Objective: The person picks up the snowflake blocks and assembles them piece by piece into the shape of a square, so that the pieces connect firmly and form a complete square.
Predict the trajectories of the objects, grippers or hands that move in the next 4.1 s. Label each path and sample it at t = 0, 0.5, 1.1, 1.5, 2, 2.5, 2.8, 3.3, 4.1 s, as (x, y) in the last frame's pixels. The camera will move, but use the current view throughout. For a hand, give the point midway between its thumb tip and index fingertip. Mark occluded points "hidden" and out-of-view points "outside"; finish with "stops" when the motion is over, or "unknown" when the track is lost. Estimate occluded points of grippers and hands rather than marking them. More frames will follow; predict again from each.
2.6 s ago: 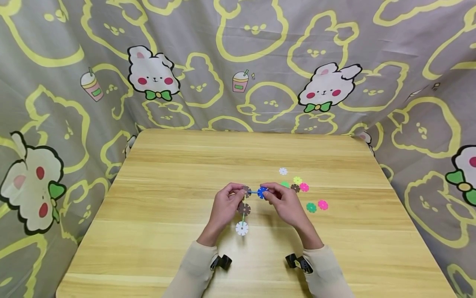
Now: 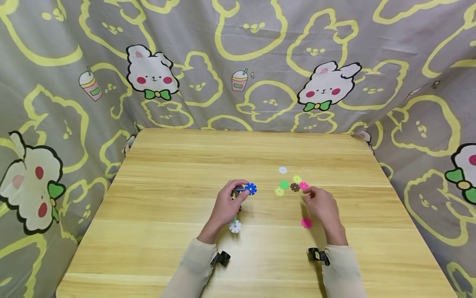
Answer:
dark green snowflake block: (311, 205) (311, 205) (312, 204) (295, 197) (271, 188) (262, 190) (263, 192) stops
right hand: (306, 196) (313, 205) (313, 204) (294, 196) (271, 190) (263, 193) (262, 195) stops

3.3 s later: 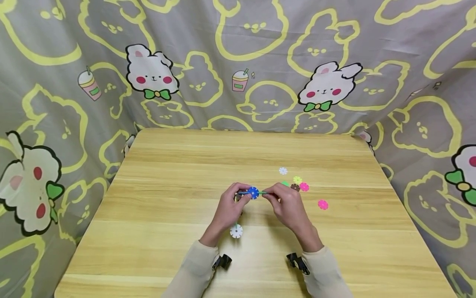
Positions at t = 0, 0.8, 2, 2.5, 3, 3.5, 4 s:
yellow snowflake block: (280, 192) (280, 192) (280, 192) (279, 192) (283, 201) (286, 200) (275, 193)
right hand: (263, 196) (262, 198) (292, 194) (282, 196) (284, 204) (284, 204) (275, 194)

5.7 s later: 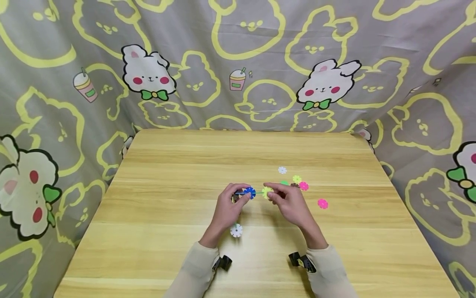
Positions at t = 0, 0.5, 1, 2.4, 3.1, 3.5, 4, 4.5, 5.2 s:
multicolored snowflake block assembly: (238, 212) (238, 212) (237, 211) (247, 213) (240, 215) (236, 215) (235, 215) (235, 217) (236, 221)
blue snowflake block: (250, 193) (249, 192) (248, 191) (251, 201) (241, 199) (238, 198) (237, 198) (238, 199) (238, 202)
dark green snowflake block: (259, 193) (258, 193) (256, 191) (253, 194) (243, 191) (239, 190) (237, 189) (238, 190) (238, 193)
yellow snowflake block: (266, 193) (265, 193) (264, 190) (257, 187) (245, 182) (240, 181) (239, 180) (238, 181) (240, 185)
pink snowflake block: (323, 204) (323, 204) (323, 204) (323, 204) (323, 204) (323, 203) (323, 203) (322, 201) (270, 188)
left hand: (251, 191) (251, 191) (248, 189) (256, 188) (243, 185) (238, 183) (237, 182) (237, 184) (238, 187)
right hand: (266, 190) (264, 190) (265, 188) (261, 186) (282, 185) (314, 193) (326, 205) (321, 201) (270, 189)

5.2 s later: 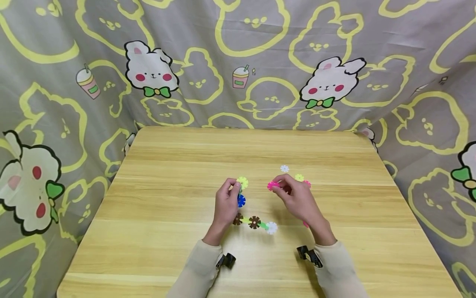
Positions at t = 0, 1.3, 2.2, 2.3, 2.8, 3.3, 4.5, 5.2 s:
pink snowflake block: (273, 186) (254, 186) (254, 188) (254, 188) (253, 190) (249, 186) stops
pink snowflake block: (306, 223) (306, 223) (306, 223) (306, 223) (306, 223) hidden (308, 218) (296, 204)
right hand: (273, 188) (255, 190) (256, 191) (255, 191) (254, 193) (269, 193) (307, 223) (294, 207)

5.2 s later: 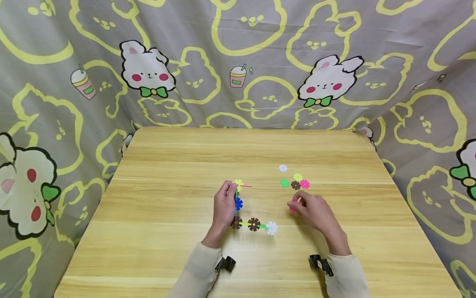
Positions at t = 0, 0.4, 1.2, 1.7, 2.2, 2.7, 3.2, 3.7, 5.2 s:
pink snowflake block: (295, 204) (273, 191) (260, 189) (261, 189) (261, 190) (260, 189) (257, 190) (256, 188) (251, 188)
left hand: (238, 187) (239, 188) (242, 188) (244, 189) (246, 190) (243, 191) (247, 183) (254, 188) (250, 188)
right hand: (292, 207) (272, 193) (261, 189) (261, 189) (262, 190) (260, 188) (261, 188) (264, 187) (307, 185)

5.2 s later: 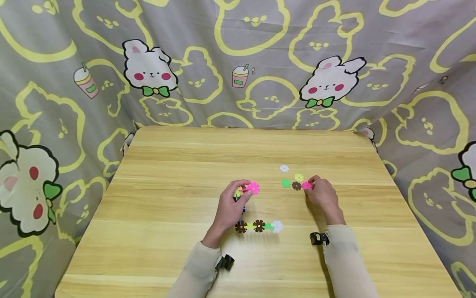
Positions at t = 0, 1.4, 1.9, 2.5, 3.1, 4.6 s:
pink snowflake block: (307, 185) (267, 191) (267, 191) (266, 191) stops
right hand: (308, 186) (267, 194) (268, 194) (266, 195) (278, 184) (300, 191)

